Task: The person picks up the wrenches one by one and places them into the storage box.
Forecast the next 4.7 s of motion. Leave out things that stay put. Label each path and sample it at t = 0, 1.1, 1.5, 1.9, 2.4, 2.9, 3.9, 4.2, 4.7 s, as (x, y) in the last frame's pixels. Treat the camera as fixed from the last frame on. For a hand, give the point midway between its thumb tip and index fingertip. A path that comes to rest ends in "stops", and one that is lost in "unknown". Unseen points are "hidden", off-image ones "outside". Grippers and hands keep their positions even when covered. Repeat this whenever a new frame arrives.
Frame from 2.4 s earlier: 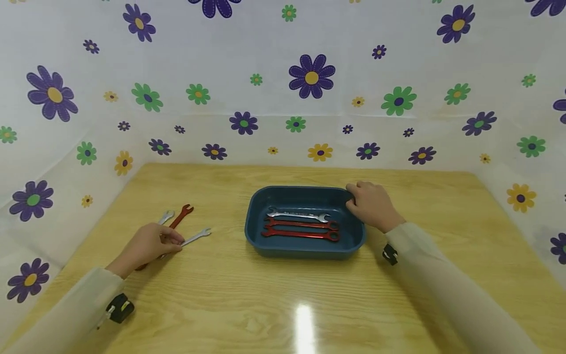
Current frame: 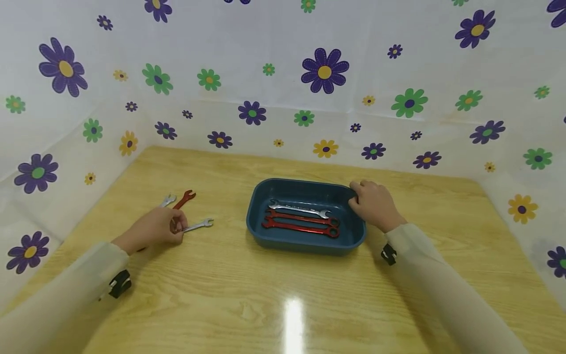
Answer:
small silver wrench: (186, 230) (185, 231) (186, 230) (186, 230) (186, 230) (184, 228) (196, 209) (206, 200) (218, 194)
left hand: (180, 229) (180, 229) (183, 228) (182, 229) (181, 229) (180, 227) (192, 209) (200, 202) (212, 196)

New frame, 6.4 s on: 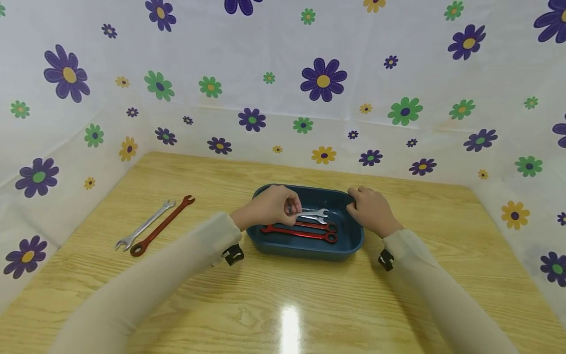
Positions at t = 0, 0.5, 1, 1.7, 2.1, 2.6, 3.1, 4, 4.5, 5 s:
small silver wrench: (299, 213) (307, 223) (308, 231) (307, 238) stops
left hand: (287, 214) (294, 222) (295, 228) (297, 236) (296, 238) (294, 240) (294, 239) (297, 235) (299, 219) (288, 206)

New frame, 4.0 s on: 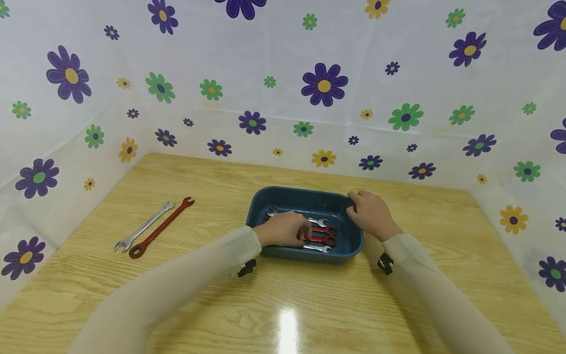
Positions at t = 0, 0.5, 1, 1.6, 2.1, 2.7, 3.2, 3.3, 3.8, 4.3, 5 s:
left hand: (296, 238) (298, 223) (287, 210) (259, 195) (226, 187) (192, 190) (175, 198) (173, 199) (169, 206) (167, 212) (166, 219)

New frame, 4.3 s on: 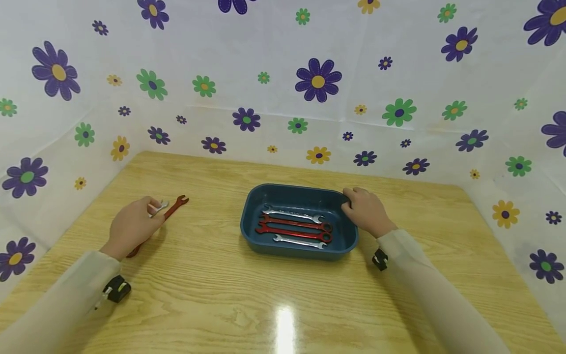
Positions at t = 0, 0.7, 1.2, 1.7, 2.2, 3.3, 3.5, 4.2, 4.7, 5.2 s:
left hand: (161, 210) (160, 218) (160, 221) stops

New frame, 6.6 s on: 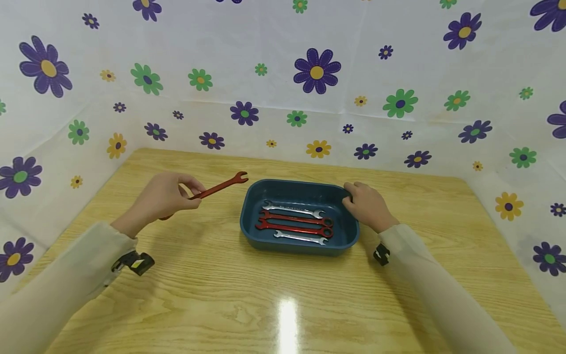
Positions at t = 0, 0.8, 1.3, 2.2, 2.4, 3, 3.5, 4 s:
red combination wrench: (204, 194) (242, 191) (261, 193) (293, 210) (296, 215) (297, 224) (296, 230) (296, 233)
left hand: (198, 199) (234, 196) (252, 197) (278, 213) (281, 217) (284, 224) (284, 229) (284, 233)

